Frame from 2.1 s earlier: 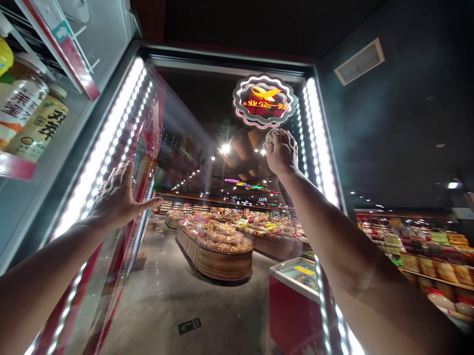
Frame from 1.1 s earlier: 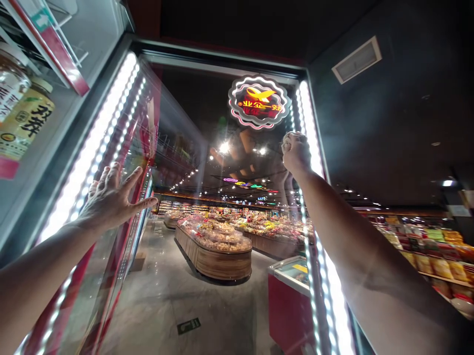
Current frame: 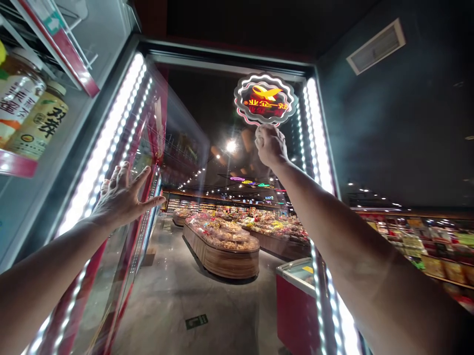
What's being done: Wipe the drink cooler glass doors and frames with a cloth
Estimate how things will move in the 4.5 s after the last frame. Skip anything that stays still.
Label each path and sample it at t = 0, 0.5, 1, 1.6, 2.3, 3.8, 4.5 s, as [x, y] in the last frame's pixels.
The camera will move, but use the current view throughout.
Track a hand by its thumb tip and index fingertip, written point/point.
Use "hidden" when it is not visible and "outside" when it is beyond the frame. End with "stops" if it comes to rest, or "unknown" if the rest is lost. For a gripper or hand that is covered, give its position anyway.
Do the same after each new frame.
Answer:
crumpled pale cloth: [262, 136] [245, 135] [230, 126] [209, 123] [181, 117] [142, 114] [168, 104]
left hand: [163, 195]/[149, 167] [164, 196]/[149, 168] [164, 196]/[149, 168] [164, 197]/[151, 167] [166, 197]/[152, 168] [153, 196]/[138, 165] [153, 197]/[137, 165]
right hand: [264, 138]/[260, 129] [240, 140]/[235, 132] [229, 129]/[224, 125] [204, 130]/[198, 125] [176, 119]/[172, 120] [134, 121]/[129, 114] [163, 106]/[159, 102]

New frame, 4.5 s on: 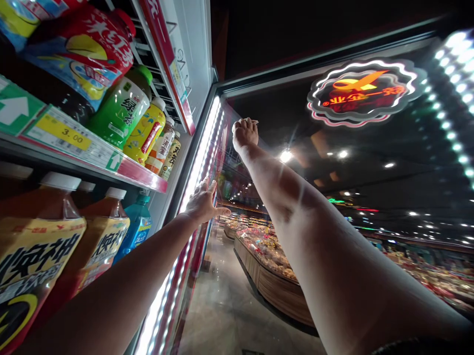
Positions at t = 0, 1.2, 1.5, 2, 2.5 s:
crumpled pale cloth: [238, 128] [265, 136] [286, 131] [312, 125] [321, 130]
right hand: [235, 131]/[231, 128] [267, 140]/[260, 134] [288, 134]/[280, 128] [308, 131]/[300, 122] [322, 135]/[313, 124]

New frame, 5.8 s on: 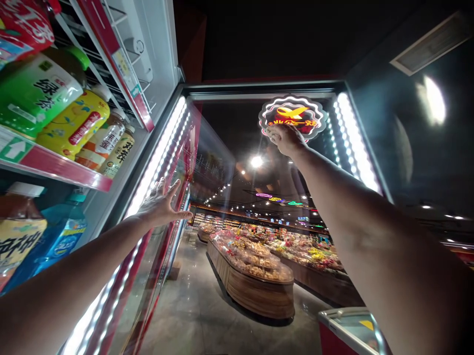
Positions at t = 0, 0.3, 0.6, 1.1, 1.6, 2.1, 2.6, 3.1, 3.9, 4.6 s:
crumpled pale cloth: hidden hidden [261, 130] [240, 131] [233, 128] [220, 127] [204, 128] [187, 131] [193, 120] [207, 120]

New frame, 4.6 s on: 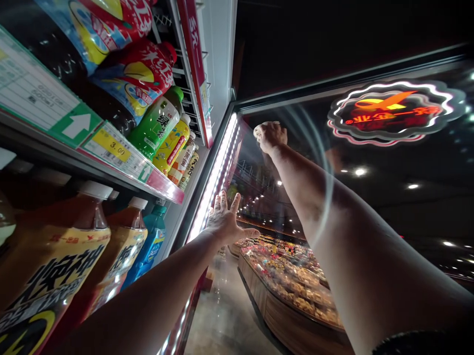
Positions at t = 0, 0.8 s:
crumpled pale cloth: [261, 132] [295, 125]
right hand: [260, 135]/[259, 131] [292, 131]/[289, 124]

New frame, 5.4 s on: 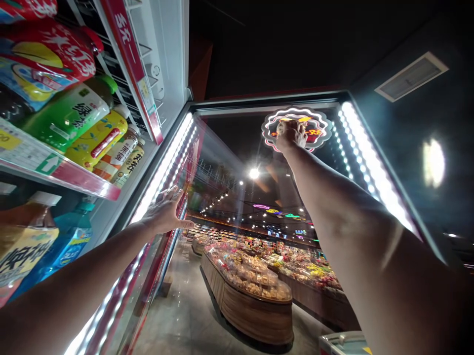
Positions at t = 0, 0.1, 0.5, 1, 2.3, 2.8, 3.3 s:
crumpled pale cloth: [284, 128] [277, 130] [250, 135] [240, 134] [211, 133] [192, 136] [190, 138]
left hand: [193, 224]/[182, 191] [194, 224]/[182, 189] [204, 198]/[191, 171] [209, 196]/[199, 172] stops

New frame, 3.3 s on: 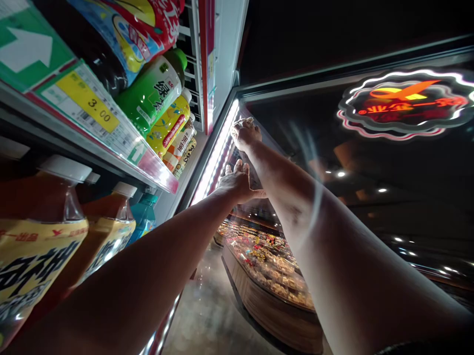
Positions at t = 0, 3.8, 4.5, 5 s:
glass cooler door with LED strips: [305, 271] outside hidden hidden

